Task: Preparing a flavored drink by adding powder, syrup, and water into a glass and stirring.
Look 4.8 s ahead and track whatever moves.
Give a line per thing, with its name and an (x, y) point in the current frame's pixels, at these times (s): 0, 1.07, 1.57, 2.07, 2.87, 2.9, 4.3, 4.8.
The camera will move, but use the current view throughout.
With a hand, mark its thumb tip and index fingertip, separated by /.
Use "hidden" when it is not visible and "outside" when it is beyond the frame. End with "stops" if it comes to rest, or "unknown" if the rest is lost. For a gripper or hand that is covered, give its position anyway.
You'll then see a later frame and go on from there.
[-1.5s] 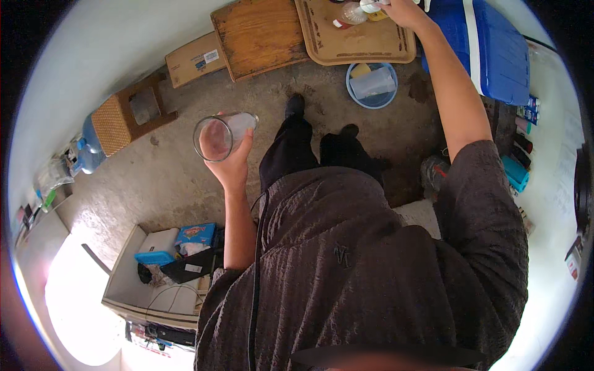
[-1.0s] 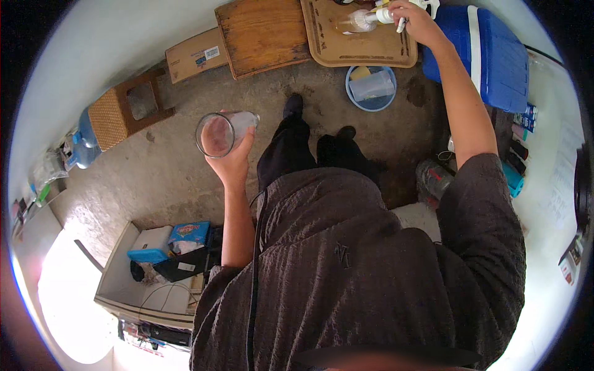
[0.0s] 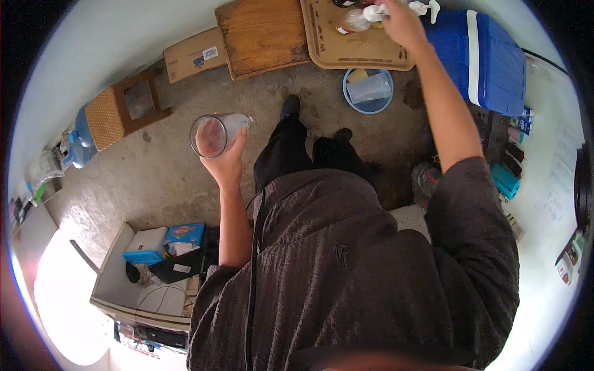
tall clear drinking glass: (219, 133) (226, 130) (234, 124) (249, 87) (324, 19) (325, 19) (277, 40) (311, 20)
syrup pump bottle with red label: (357, 19) (341, 26) (348, 25) (343, 24) (351, 25) stops
left hand: (240, 129)/(212, 119) (250, 130)/(218, 114) (255, 127)/(223, 109) (274, 92)/(250, 72) (335, 33)/(317, 11) (336, 34)/(318, 10) (301, 51)/(278, 35) (320, 34)/(303, 12)
right hand: (386, 16)/(384, 6) (340, 17)/(345, 11) (348, 11)/(356, 8) (377, 15)/(383, 7) (371, 7)/(365, 12) (371, 7)/(365, 12) (333, 163)/(332, 163) (369, 30)/(360, 34)

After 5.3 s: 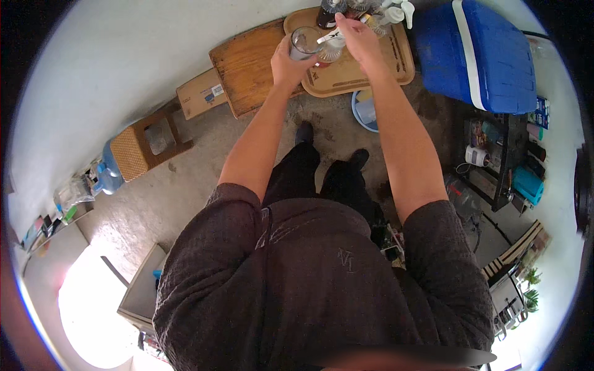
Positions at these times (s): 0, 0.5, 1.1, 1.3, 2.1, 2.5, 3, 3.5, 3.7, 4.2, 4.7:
tall clear drinking glass: (304, 44) (312, 47) (313, 47) (311, 47) (270, 77) (325, 134) (402, 232) (348, 288) (334, 293) (269, 305) (189, 302)
syrup pump bottle with red label: (330, 50) (334, 49) (334, 49) (334, 49) (342, 58) (342, 58) (342, 58) (342, 58) hidden hidden hidden
left hand: (315, 54)/(294, 36) (327, 59)/(304, 39) (328, 60)/(304, 38) (325, 60)/(301, 38) (288, 83)/(269, 67) (331, 152)/(340, 126) (386, 242)/(416, 233) (331, 289)/(355, 292) (316, 291)/(336, 299) (258, 294)/(267, 308) (184, 292)/(185, 304)
right hand: (336, 19)/(339, 25) (337, 22)/(334, 25) (337, 23)/(337, 25) (339, 23)/(338, 25) (362, 173)/(364, 174) (332, 200)/(331, 208) (298, 228)/(290, 224) (259, 238)/(253, 232) (237, 228)/(234, 222) (196, 198)/(194, 192) (170, 180)/(175, 174)

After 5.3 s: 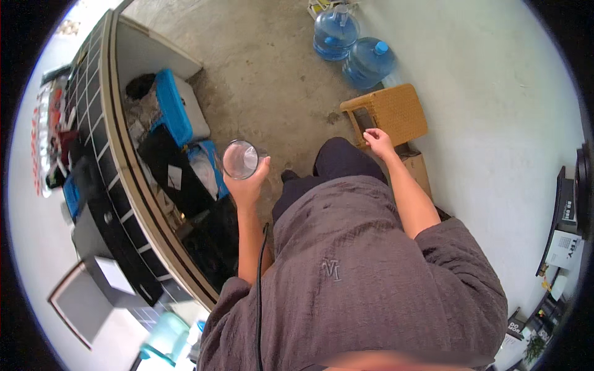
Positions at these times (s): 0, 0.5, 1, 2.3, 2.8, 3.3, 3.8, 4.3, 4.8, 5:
tall clear drinking glass: (243, 160) (247, 89) (250, 65) (264, 74) (270, 70) (278, 66) (273, 78) (272, 90) (274, 97) (275, 98)
large blue water jug: (336, 33) (336, 33) (336, 33) (334, 35) (320, 31) (309, 38) (301, 48) (298, 55) stops
clear plastic jug cover: (342, 15) (342, 15) (363, 15) (374, 55) stops
left hand: (267, 157)/(240, 145) (264, 91)/(241, 79) (263, 66)/(246, 61) (274, 77)/(257, 65) (281, 69)/(267, 65) (283, 69)/(271, 63) (278, 79)/(267, 74) (277, 91)/(266, 87) (279, 100)/(267, 96) (279, 101)/(268, 97)
right hand: (363, 132)/(364, 131) (341, 26)/(353, 20) (361, 13)/(376, 8) (339, 24)/(343, 17) (317, 27)/(319, 18) (295, 43)/(292, 35) (279, 64)/(273, 62) (275, 78)/(272, 78) (279, 89)/(272, 88) (279, 90)/(273, 89)

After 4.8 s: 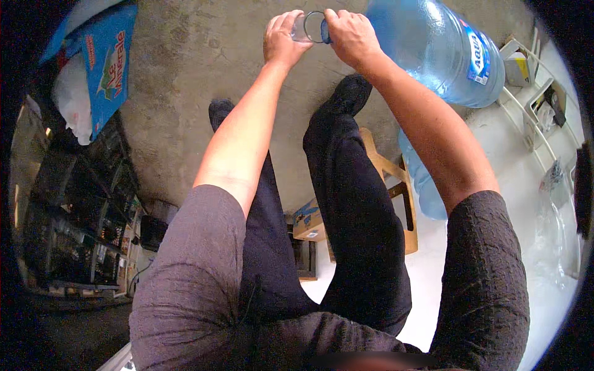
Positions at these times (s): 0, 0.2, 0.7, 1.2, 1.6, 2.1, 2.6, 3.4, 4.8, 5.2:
tall clear drinking glass: (310, 27) (309, 28) (309, 31) (352, 25) (327, 10) (269, 134) outside (205, 363) (172, 347) (161, 350)
large blue water jug: (432, 50) (429, 48) (430, 50) (456, 61) (498, 95) (493, 122) (484, 120) hidden hidden hidden
long metal spoon: hidden hidden hidden hidden hidden hidden hidden (132, 367) outside outside
left hand: (311, 38)/(303, 13) (310, 39)/(301, 15) (313, 43)/(301, 17) (367, 40)/(343, 6) (354, 30)/outside (305, 130)/(253, 101) (242, 366)/outside (201, 363)/(199, 361) (172, 346)/(168, 347) (165, 352)/(157, 349)
right hand: (336, 31)/(331, 16) (334, 30)/(329, 16) (334, 36)/(330, 19) (388, 42)/(399, 19) (495, 84)/(512, 86) (513, 159)/(519, 164) (480, 167)/(492, 169) (141, 229)/(145, 214) outside/(117, 369) outside

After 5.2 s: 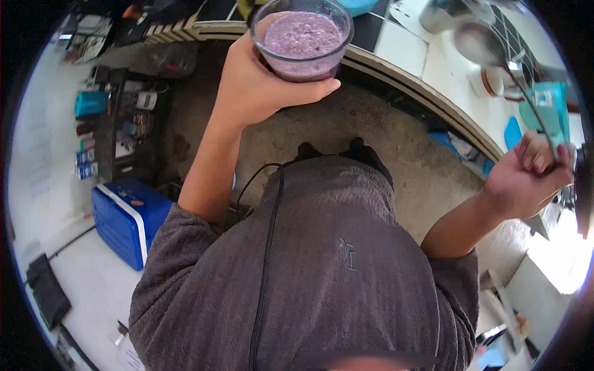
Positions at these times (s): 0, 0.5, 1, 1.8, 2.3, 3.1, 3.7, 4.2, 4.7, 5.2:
tall clear drinking glass: (303, 42) (419, 44) (446, 37) (445, 35) (437, 36) (432, 39) (431, 39) (433, 40) stops
long metal spoon: (524, 95) (554, 82) (497, 42) hidden hidden (454, 32) hidden hidden (467, 39) hidden
left hand: (339, 82)/(315, 25) (430, 88)/(418, 36) (459, 72)/(445, 32) (460, 63)/(454, 35) (451, 65)/(444, 37) (448, 67)/(436, 32) (446, 68)/(431, 36) (455, 71)/(429, 32) (455, 68)/(423, 22) (451, 67)/(427, 17)

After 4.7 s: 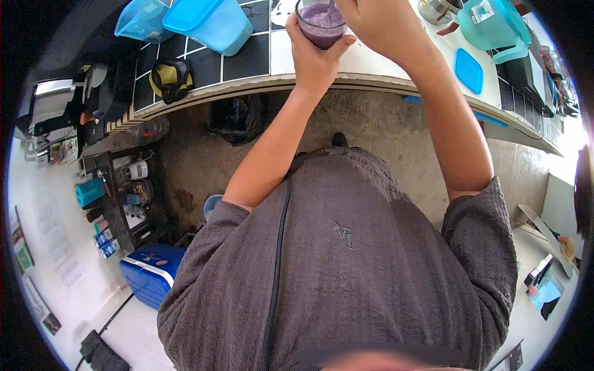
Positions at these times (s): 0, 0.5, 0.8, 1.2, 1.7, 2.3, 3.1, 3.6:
right hand: outside outside/(336, 3) outside outside/(333, 3) outside outside/(336, 3) outside outside/(331, 4)

